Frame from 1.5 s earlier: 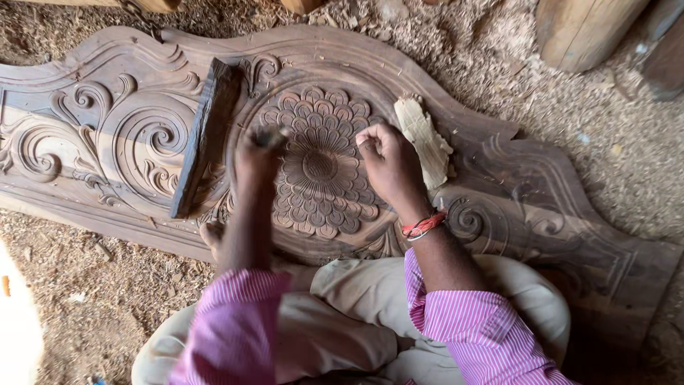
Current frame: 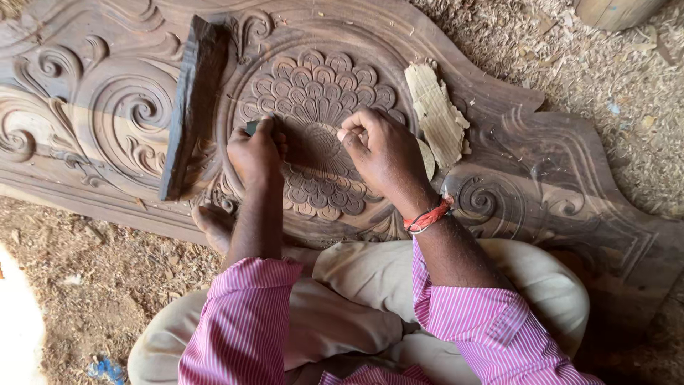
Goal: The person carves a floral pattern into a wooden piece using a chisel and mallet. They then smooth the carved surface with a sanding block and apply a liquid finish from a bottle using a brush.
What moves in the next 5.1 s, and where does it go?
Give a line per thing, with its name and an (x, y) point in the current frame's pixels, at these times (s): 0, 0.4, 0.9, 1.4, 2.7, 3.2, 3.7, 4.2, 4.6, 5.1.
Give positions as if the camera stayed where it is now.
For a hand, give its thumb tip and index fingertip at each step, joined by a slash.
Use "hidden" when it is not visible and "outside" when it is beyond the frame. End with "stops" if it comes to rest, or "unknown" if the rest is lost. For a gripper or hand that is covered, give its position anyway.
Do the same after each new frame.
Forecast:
small sandpaper piece, dark with yellow backing: (254, 127) (253, 131) (263, 136) (257, 128) (273, 117) (270, 107) (275, 107) (276, 103) (283, 98) (302, 100)
left hand: (267, 116)/(267, 125) (269, 118)/(273, 123) (278, 131)/(275, 138) (276, 125)/(273, 137) (289, 112)/(282, 122) (289, 102)/(288, 117) (293, 98)/(293, 110) (292, 98)/(287, 108) (301, 91)/(292, 106) (312, 96)/(302, 101)
right hand: (343, 135)/(350, 130) (342, 138)/(351, 133) (344, 140)/(351, 134) (345, 141)/(353, 137) (339, 148)/(349, 142) (338, 152)/(346, 143) (339, 157)/(346, 146) (340, 161)/(346, 148) (339, 164)/(346, 151) (337, 168)/(343, 151)

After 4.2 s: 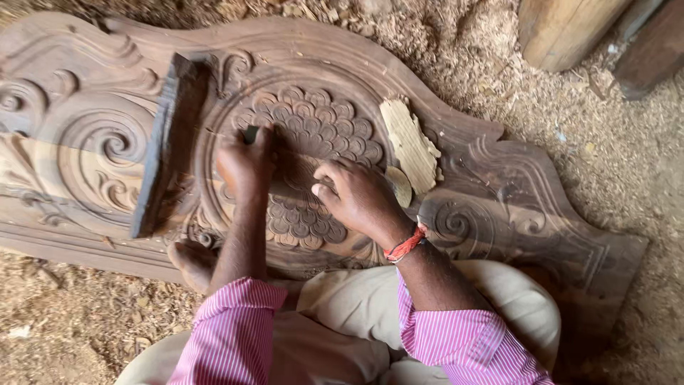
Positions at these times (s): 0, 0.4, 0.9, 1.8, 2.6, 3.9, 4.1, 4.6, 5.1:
small sandpaper piece, dark with yellow backing: (250, 134) (258, 129) (275, 131) (316, 152) (274, 118) (296, 121) (305, 133) (336, 114) (288, 134)
left hand: (266, 129)/(261, 138) (275, 122)/(266, 136) (286, 127)/(276, 131) (307, 158)/(311, 161) (276, 162)/(236, 143) stops
right hand: (316, 188)/(321, 176) (315, 191)/(321, 178) (313, 195)/(318, 179) (330, 162)/(329, 146) (286, 120)/(289, 116) (301, 133)/(313, 130) (304, 141)/(317, 140) (336, 123)/(334, 118) (308, 139)/(286, 121)

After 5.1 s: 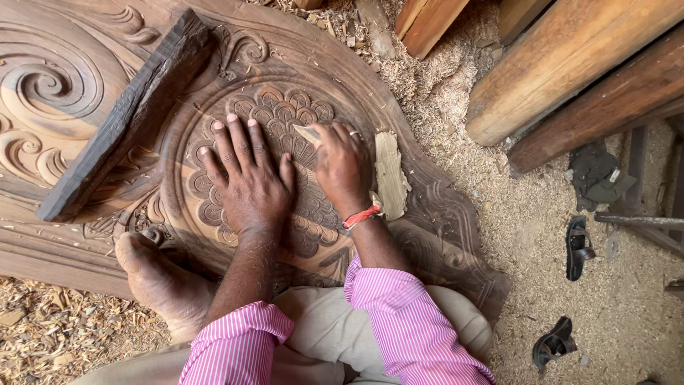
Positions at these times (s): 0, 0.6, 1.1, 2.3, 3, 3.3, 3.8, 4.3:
small sandpaper piece, dark with yellow backing: (308, 134) (303, 128) (321, 142) (332, 143) (338, 162) (340, 162) (343, 185) (345, 175)
right hand: (325, 145)/(314, 122) (320, 138)/(305, 119) (338, 146)/(322, 126) (346, 151)/(334, 131) (348, 170)/(343, 148) (350, 170)/(347, 151) (347, 193)/(349, 180) (348, 186)/(347, 163)

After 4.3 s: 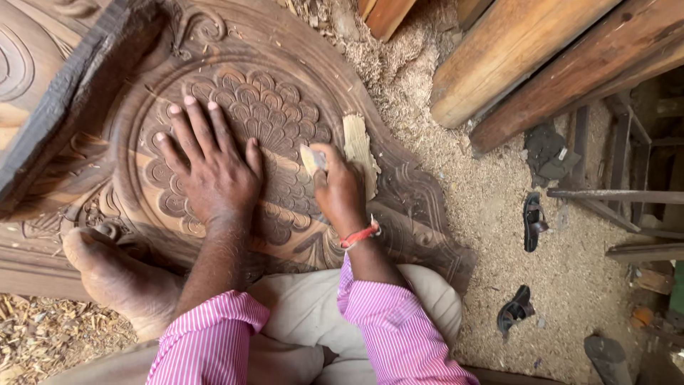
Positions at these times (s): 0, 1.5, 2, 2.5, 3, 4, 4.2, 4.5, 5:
small sandpaper piece, dark with yellow backing: (313, 159) (328, 137) (327, 134) hidden hidden (330, 157) (330, 152) (307, 172) (310, 167)
left hand: (253, 139)/(209, 103) (254, 139)/(208, 103) (254, 138)/(210, 101) (256, 137)/(211, 101) (257, 135)/(213, 99) (256, 134)/(208, 95) (252, 134)/(205, 95) (246, 152)/(198, 114) (303, 157)/(265, 118)
right hand: (317, 171)/(315, 147) (331, 143)/(330, 122) (335, 138)/(329, 120) (332, 129)/(319, 130) (331, 132)/(317, 125) (336, 157)/(335, 143) (333, 151)/(333, 143) (306, 165)/(306, 161) (338, 164)/(339, 161)

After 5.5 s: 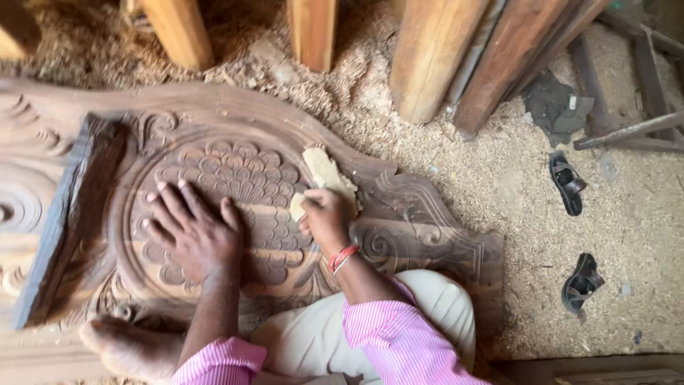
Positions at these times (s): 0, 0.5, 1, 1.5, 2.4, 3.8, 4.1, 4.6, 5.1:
small sandpaper piece, dark with yellow backing: (298, 206) (297, 212) (302, 196) (307, 199) (313, 203) (305, 218) (308, 225) (294, 262) (295, 240)
left hand: (223, 195)/(175, 177) (229, 198)/(183, 179) (228, 198)/(181, 180) (228, 199)/(182, 181) (227, 198)/(182, 181) (223, 196)/(177, 179) (223, 196)/(177, 178) (236, 199)/(178, 177) (224, 284)/(209, 211)
right hand: (299, 201)/(298, 196) (303, 204)/(301, 200) (313, 194)/(301, 188) (307, 192)/(293, 190) (317, 199)/(314, 194) (306, 215)/(309, 208) (307, 221)/(307, 217) (297, 247)/(296, 245) (304, 238)/(291, 230)

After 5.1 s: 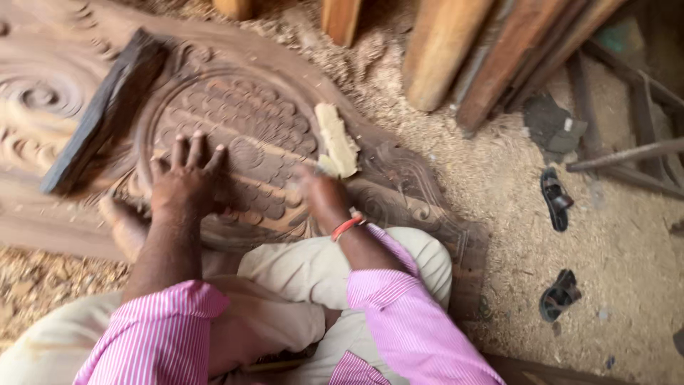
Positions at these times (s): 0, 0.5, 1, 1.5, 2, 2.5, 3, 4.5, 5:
small sandpaper piece, dark with yellow backing: (294, 190) (273, 202) hidden hidden hidden hidden hidden hidden hidden
left hand: (225, 210)/(225, 143) (215, 199)/(221, 151) (219, 192)/(223, 149) (220, 189)/(223, 150) (223, 202)/(219, 149) (231, 198)/(222, 154) (217, 183)/(216, 152) (214, 176)/(205, 175) (217, 179)/(205, 182)
right hand: (302, 190)/(292, 181) (288, 205)/(286, 208) (287, 211)/(281, 211) (274, 210)/(271, 212) (267, 218)/(264, 213) (262, 216)/(262, 214) (242, 221)/(242, 217) (217, 224)/(221, 219) (216, 226)/(216, 220)

